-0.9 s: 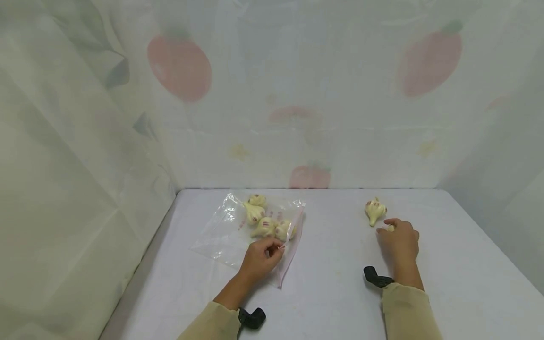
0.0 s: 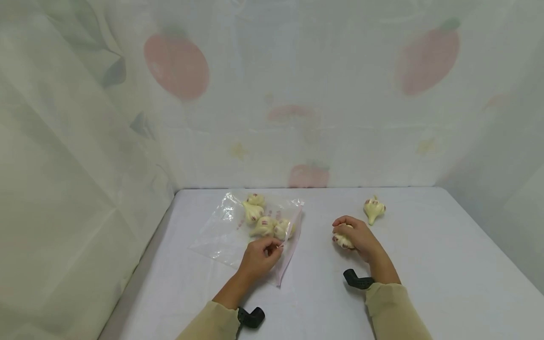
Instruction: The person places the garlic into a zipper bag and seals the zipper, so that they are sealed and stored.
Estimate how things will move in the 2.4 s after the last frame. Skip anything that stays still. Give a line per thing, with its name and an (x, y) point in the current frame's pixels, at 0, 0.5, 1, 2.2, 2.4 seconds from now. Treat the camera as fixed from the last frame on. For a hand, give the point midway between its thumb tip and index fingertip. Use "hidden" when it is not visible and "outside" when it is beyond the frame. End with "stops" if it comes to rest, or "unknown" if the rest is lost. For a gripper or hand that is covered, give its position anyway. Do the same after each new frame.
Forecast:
garlic bulb: (343, 239) (342, 235) (339, 228) (315, 227) (309, 228)
right hand: (329, 228) (333, 220) (332, 222) (307, 223) (300, 225)

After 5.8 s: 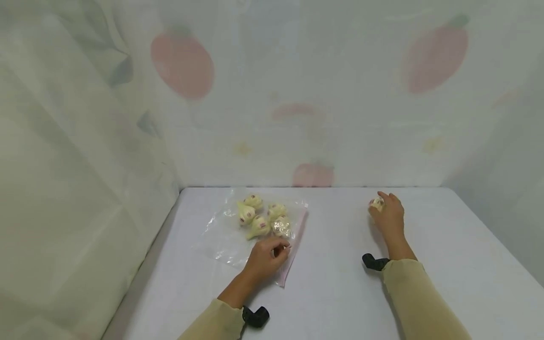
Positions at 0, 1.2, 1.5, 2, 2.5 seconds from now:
garlic bulb: (377, 205) (329, 229) (333, 226) (326, 228) (310, 230)
right hand: (372, 200) (324, 227) (324, 220) (322, 218) (301, 227)

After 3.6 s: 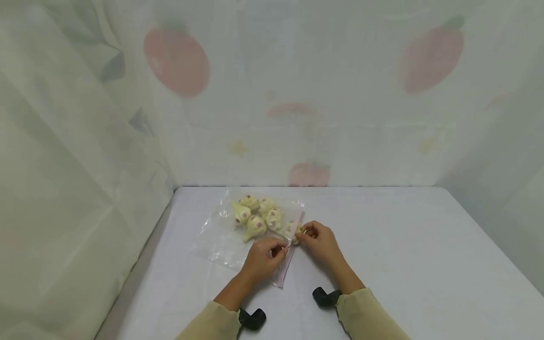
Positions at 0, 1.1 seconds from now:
garlic bulb: (290, 231) (279, 234)
right hand: (294, 235) (283, 242)

